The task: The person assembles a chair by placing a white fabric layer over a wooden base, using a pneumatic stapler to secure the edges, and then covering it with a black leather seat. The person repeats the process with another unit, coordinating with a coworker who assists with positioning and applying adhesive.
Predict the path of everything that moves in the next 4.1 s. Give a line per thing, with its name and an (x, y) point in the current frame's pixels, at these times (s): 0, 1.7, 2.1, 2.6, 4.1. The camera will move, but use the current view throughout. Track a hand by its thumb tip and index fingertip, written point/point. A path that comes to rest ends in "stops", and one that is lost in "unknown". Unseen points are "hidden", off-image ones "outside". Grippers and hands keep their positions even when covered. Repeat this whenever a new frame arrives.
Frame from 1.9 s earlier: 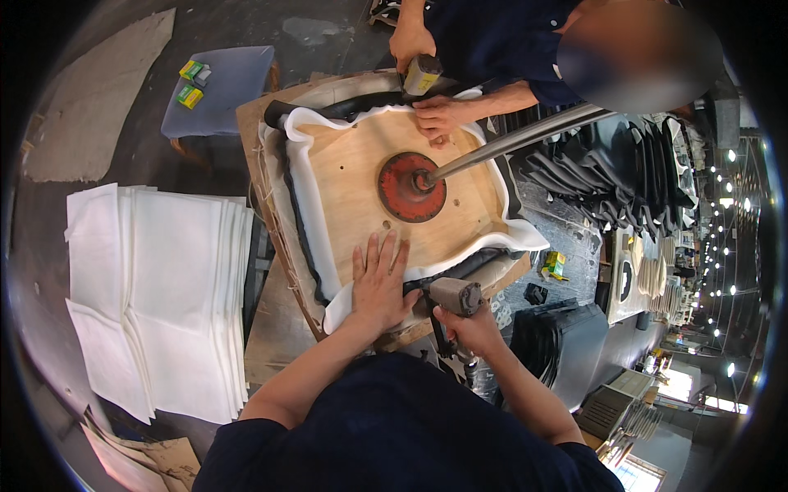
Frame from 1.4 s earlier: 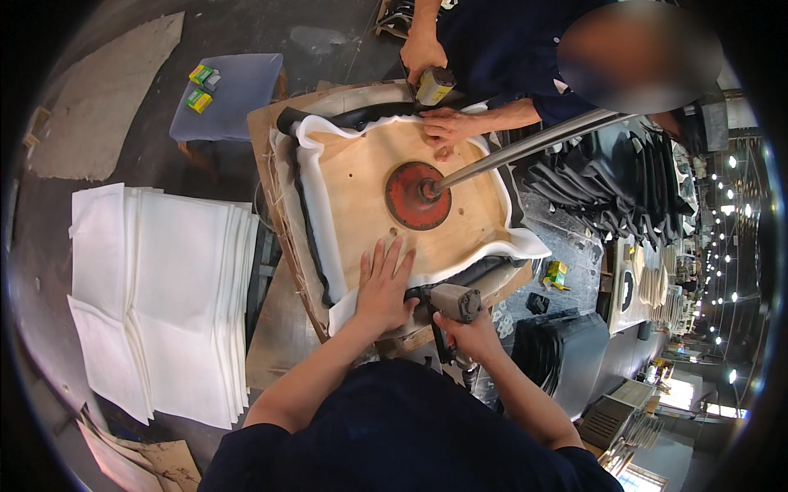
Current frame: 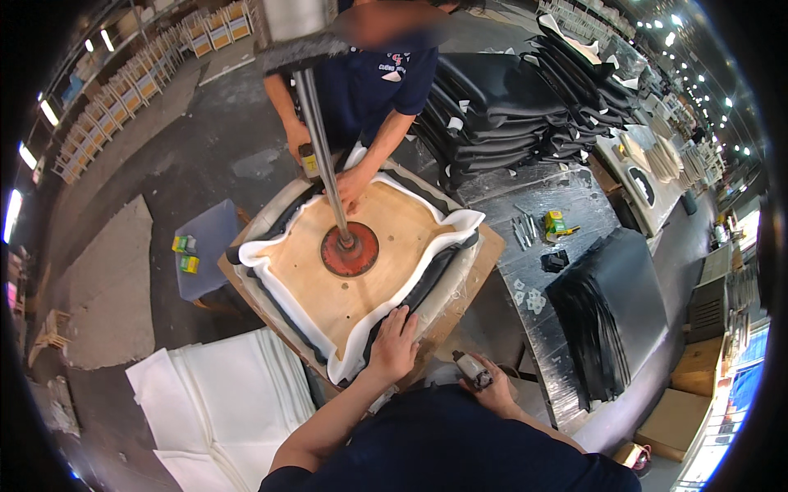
grey pneumatic stapler: (473, 370) (456, 365) (463, 346) (462, 346) (457, 311)
wooden chair seat with white padding and black leather: (350, 266) (357, 270) (359, 260) (361, 264) (366, 267)
left hand: (415, 344)/(415, 313) (367, 354)/(367, 339) (418, 326)/(415, 316) (430, 321)/(424, 318) (429, 314)/(424, 311)
right hand: (459, 382)/(470, 354) (435, 378)/(444, 360) (444, 353)/(457, 326) (442, 354)/(453, 328) (445, 317)/(452, 320)

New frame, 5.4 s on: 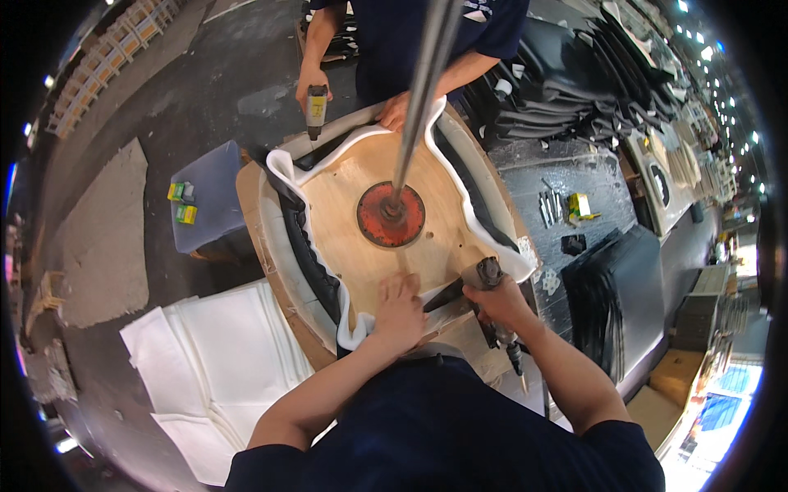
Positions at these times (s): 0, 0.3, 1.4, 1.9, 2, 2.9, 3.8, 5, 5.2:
grey pneumatic stapler: (485, 285) (476, 282) (488, 284) (436, 317) (433, 316) (485, 311) (483, 285) (469, 292) (470, 289)
left hand: (424, 315)/(414, 303) (390, 319)/(382, 309) (401, 314)/(392, 310) (401, 311)/(396, 311) (402, 310)/(397, 311) (436, 302)/(431, 285) (455, 290)/(451, 284) (444, 295)/(434, 292) (435, 306)/(424, 298)
right hand: (462, 289)/(472, 289) (454, 291)/(469, 280) (465, 290)/(480, 296) (417, 326)/(422, 321) (412, 322)/(419, 319) (463, 310)/(466, 308) (463, 294)/(475, 296) (450, 300)/(459, 300) (452, 297)/(462, 301)

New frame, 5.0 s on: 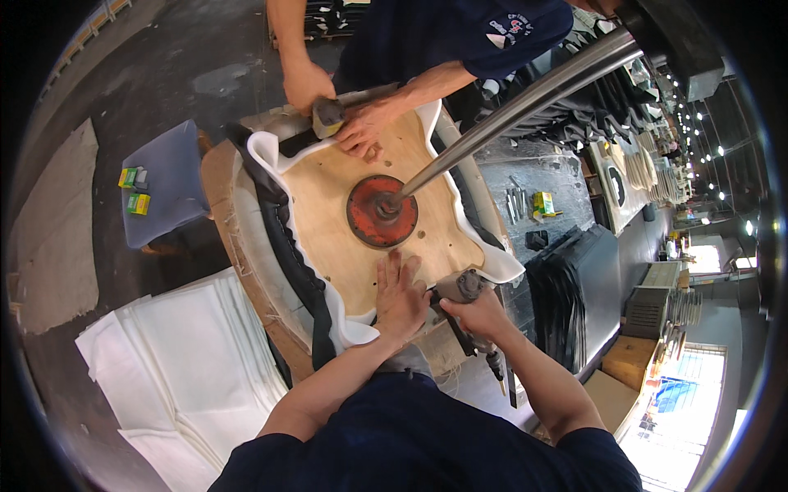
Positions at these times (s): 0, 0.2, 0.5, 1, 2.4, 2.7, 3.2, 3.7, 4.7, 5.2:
grey pneumatic stapler: (459, 293) (461, 290) (457, 297) (456, 289) (438, 305) (432, 302) (425, 306) (437, 315) (492, 353) (521, 276)
left hand: (431, 295)/(420, 291) (422, 306)/(410, 298) (423, 300)/(414, 291) (414, 303)/(405, 295) (408, 306)/(388, 262) (403, 300)/(389, 259) (400, 305)/(386, 259) (397, 305)/(387, 260) (385, 298)/(376, 262) (433, 320)/(436, 286)
right hand: (442, 301)/(448, 300) (443, 298)/(451, 301) (439, 303)/(447, 307) (437, 297)/(447, 301) (423, 314)/(433, 320) (417, 308)/(428, 316) (410, 313)/(421, 317) (421, 319)/(428, 322) (476, 352)/(486, 348) (506, 281)/(511, 280)

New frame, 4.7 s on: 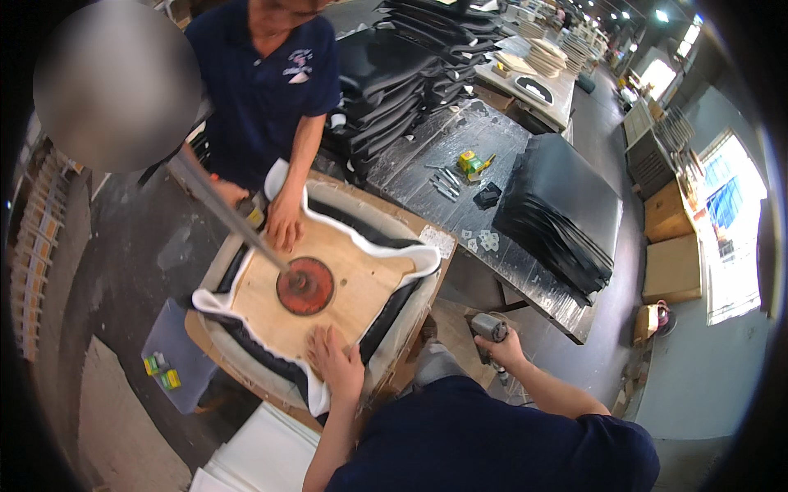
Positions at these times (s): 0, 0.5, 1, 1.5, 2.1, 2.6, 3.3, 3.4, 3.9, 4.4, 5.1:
grey pneumatic stapler: (488, 330) (487, 242) (470, 228) stops
square padded seat mould on a board: (323, 301) (323, 301) (323, 301) (323, 301) (323, 301) (323, 301) (320, 301) (321, 309) (327, 300) (358, 279) (416, 231)
left hand: (356, 347)/(330, 326) (409, 339)/(391, 312) (416, 346)/(395, 316) (419, 332)/(396, 307) (390, 299)/(372, 293) (389, 304)/(371, 298) (388, 351)/(381, 343) (385, 365)/(377, 355) (368, 366)/(363, 359) (410, 344)/(394, 323) (437, 300)/(422, 298)
right hand: (474, 338)/(485, 327) (479, 254)/(484, 250) (462, 222)/(462, 221) (454, 207)/(452, 205) (391, 240)/(385, 228) (391, 238)/(388, 232) (418, 223)/(416, 220) (413, 240)/(412, 235) (465, 255)/(465, 255) (549, 262)/(544, 261) (550, 228)/(562, 238)

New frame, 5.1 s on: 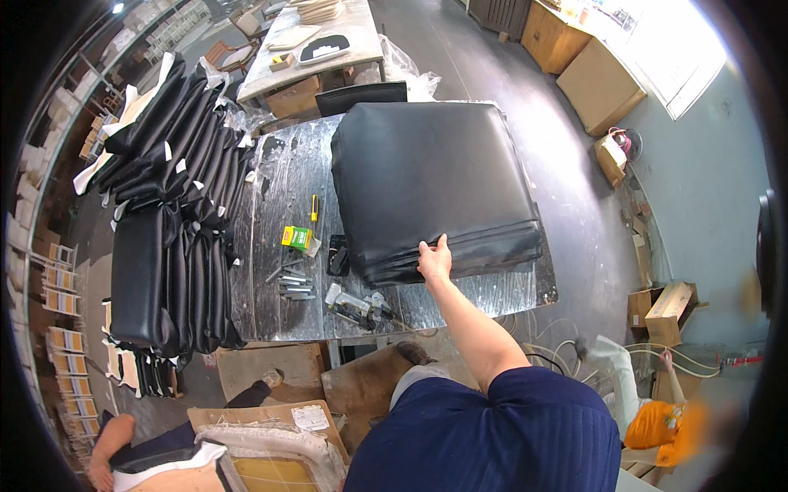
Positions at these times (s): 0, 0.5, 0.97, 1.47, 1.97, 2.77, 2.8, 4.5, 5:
square padded seat mould on a board: (271, 470) (271, 470) (271, 470) (256, 491) outside outside outside outside outside
black leather sheet: (431, 172) (423, 178) (417, 173) (428, 153) (378, 180) (401, 173) (400, 173) (397, 194) (342, 212)
left hand: (343, 470)/(337, 463) (341, 462)/(329, 457) (351, 472)/(335, 467) (329, 448)/(306, 451) (343, 433)/(317, 432) outside outside (343, 448)/(322, 439) (359, 466)/(330, 465)
right hand: (420, 242)/(445, 230) (408, 241)/(433, 240) (449, 221)/(449, 220) (448, 210)/(443, 216) (405, 233)/(407, 237) (440, 229)/(442, 231) (443, 230)/(445, 231) outside unknown

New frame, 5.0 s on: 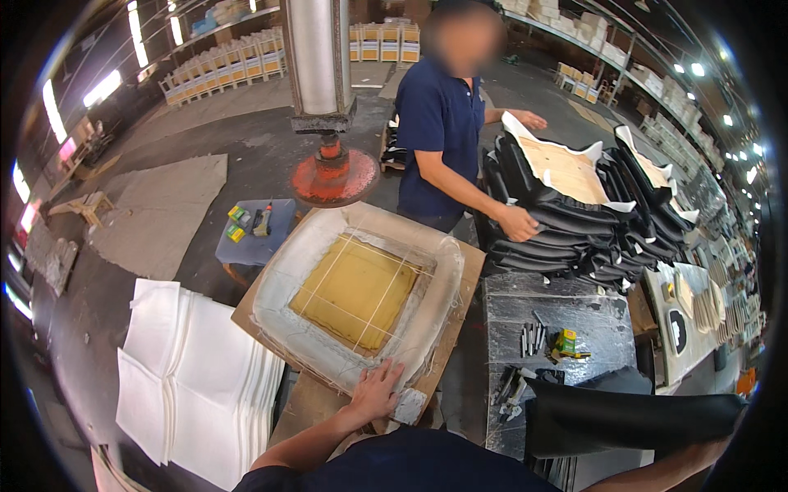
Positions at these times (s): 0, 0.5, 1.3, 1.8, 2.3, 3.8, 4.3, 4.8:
black leather sheet: (614, 397) (613, 358) (474, 367) (399, 373) (311, 333) (345, 299) (329, 308) (314, 298)
left hand: (397, 393)/(402, 364) (392, 394)/(386, 364) (444, 423)/(422, 372) (339, 412)/(339, 386) (254, 334)/(268, 336) (266, 334)/(265, 344) (270, 338)/(271, 348) (253, 390)/(252, 390)

